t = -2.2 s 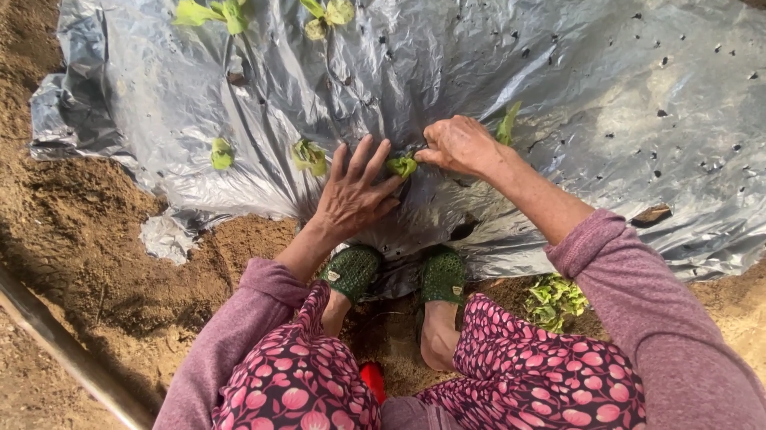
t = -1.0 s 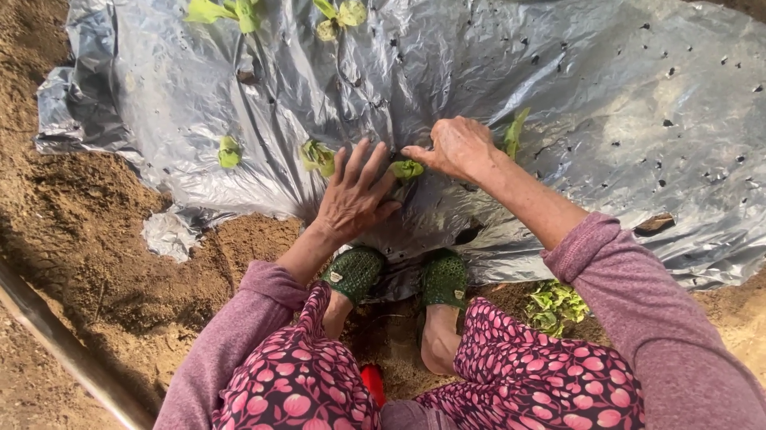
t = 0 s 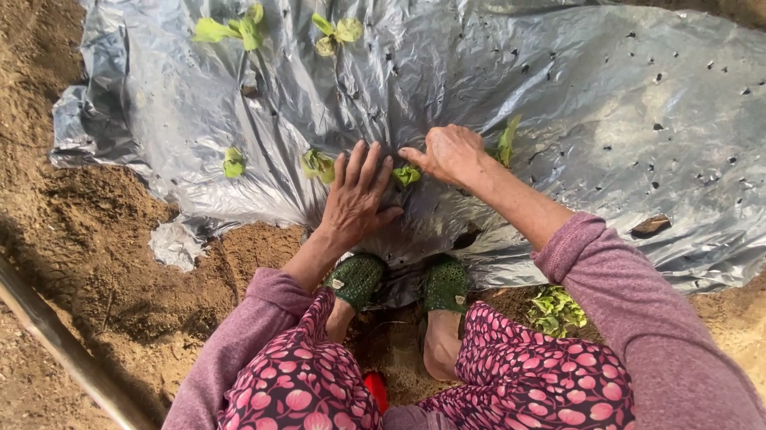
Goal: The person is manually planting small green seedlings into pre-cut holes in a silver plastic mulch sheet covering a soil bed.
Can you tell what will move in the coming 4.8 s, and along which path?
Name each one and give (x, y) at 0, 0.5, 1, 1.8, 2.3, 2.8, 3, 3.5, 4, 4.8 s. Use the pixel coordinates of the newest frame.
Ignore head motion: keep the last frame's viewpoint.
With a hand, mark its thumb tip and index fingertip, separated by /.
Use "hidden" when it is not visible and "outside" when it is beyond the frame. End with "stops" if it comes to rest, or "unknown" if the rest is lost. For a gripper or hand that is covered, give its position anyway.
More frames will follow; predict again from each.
green seedling with long leaves: (506, 142) (506, 142) (506, 142) (519, 133) (525, 119) (481, 6) (464, 9) (461, 14) (454, 96) (456, 108)
left hand: (401, 210)/(392, 157) (402, 208)/(392, 156) (398, 203)/(394, 157) (405, 217)/(410, 180) (364, 69)/(371, 78) (389, 16)/(389, 33) (383, 36)/(380, 55) (376, 46)/(401, 45) (389, 48)/(397, 47) (401, 48)/(397, 55)
right hand: (403, 154)/(435, 162) (433, 136)/(453, 157) (526, 147)/(531, 147) (504, 158)/(509, 157) (502, 149)/(504, 142) (460, 45)/(464, 44) (443, 45)/(447, 44) (439, 46)/(442, 42) (461, 123)/(466, 113) (441, 49)/(429, 27)

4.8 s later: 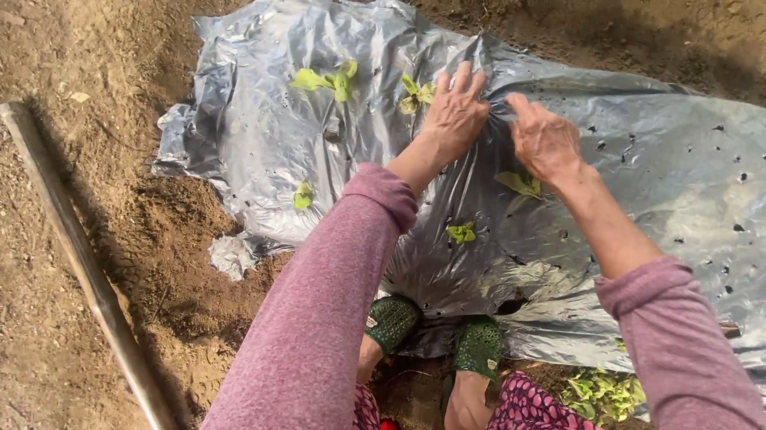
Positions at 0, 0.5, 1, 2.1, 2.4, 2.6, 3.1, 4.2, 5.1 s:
left hand: (476, 116)/(471, 121) (471, 118)/(479, 111) (467, 121)/(474, 116) (472, 130)/(478, 86) stops
right hand: (517, 124)/(508, 102) (509, 124)/(505, 93) (512, 121)/(507, 93) (504, 120)/(502, 95) (495, 114)/(481, 115) (496, 113)/(485, 118) (496, 113)/(487, 123) (500, 119)/(488, 125) (502, 125)/(488, 129)

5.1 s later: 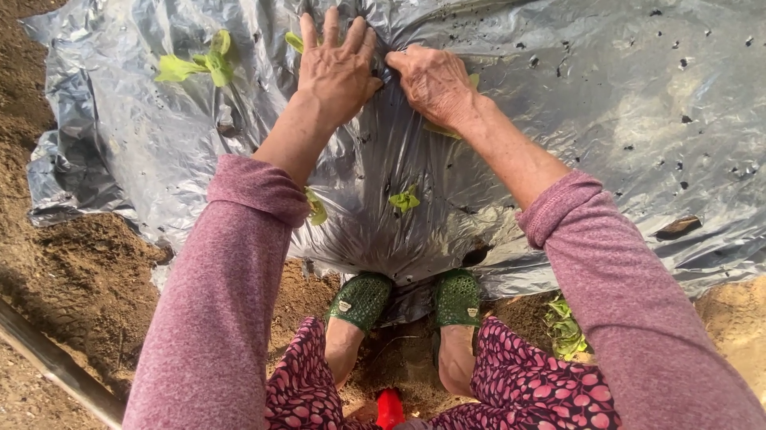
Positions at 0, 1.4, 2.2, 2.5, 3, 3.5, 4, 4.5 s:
right hand: (415, 66)/(402, 74) (407, 67)/(404, 75) (407, 67)/(408, 78) (408, 68)/(403, 77) (407, 68)/(405, 80) (411, 68)/(399, 68) (412, 58)/(398, 49) (388, 51)/(398, 60)

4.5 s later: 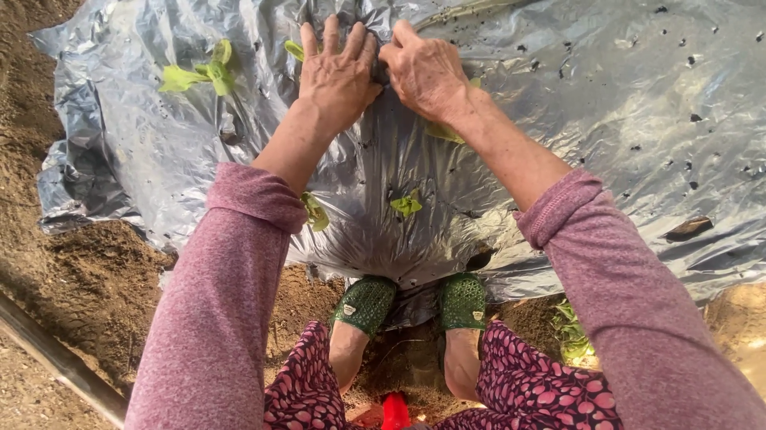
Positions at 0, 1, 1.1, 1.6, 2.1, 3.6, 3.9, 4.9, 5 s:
green seedling with long leaves: (448, 131) (448, 131) (448, 131) (448, 131) (458, 138) (369, 45) (373, 46) (389, 55) (392, 56)
right hand: (389, 55)/(399, 65) (400, 53)/(404, 57) (422, 48)/(419, 53) (472, 142)/(494, 122) (483, 151)/(490, 150) (394, 65)/(395, 43) (400, 59)/(405, 52) (414, 53)/(411, 39) (418, 51)/(410, 41)

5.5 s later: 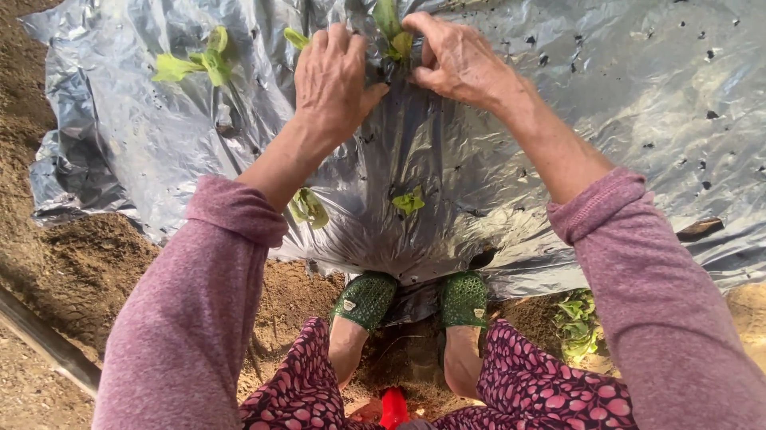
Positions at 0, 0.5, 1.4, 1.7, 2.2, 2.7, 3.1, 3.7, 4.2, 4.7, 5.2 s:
left hand: (381, 86)/(355, 47) (407, 130)/(396, 83) (404, 140)/(400, 78) (363, 44)/(370, 23) (367, 28)/(370, 3) (360, 37)/(381, 18) (355, 58)/(381, 27) (350, 67)/(379, 39) (350, 71)/(382, 43) (379, 55)/(375, 35) (379, 67)/(369, 34)
right hand: (417, 72)/(405, 29) (407, 55)/(411, 48) (406, 57)/(407, 47) (409, 19)/(413, 31) (414, 5)/(406, 40) (411, 12)/(416, 60) (411, 16)/(410, 49) (415, 12)/(418, 40) (407, 13)/(423, 47) (428, 50)/(417, 30) (413, 62)/(417, 31)

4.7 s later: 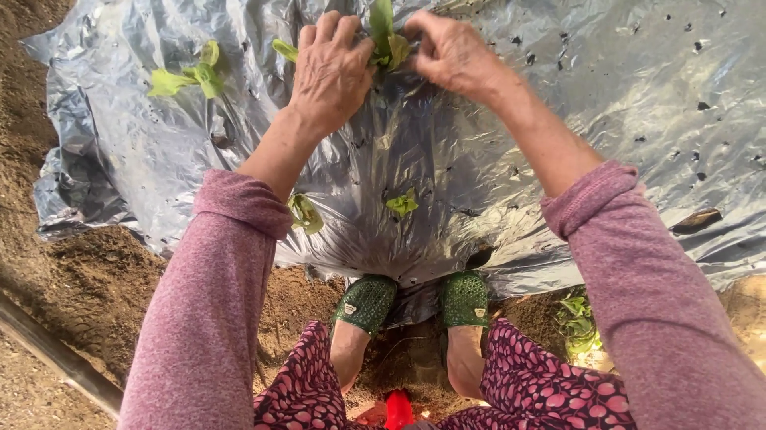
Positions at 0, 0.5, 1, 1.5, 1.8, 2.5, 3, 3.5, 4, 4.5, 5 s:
left hand: (369, 65)/(364, 45) (369, 76)/(358, 45) (387, 123)/(384, 78) (385, 125)/(386, 79) outside outside (173, 1)/outside (43, 88)/(15, 95) (76, 63)/(54, 33) (84, 46)/(74, 43) (61, 54)/(36, 39)
right hand: (416, 57)/(404, 39) (403, 69)/(405, 40) (419, 69)/(409, 66) (423, 69)/(414, 71) (417, 2)/outside outside (462, 33)/(462, 5) (481, 12)/outside (282, 48)/outside (134, 1)/outside outside

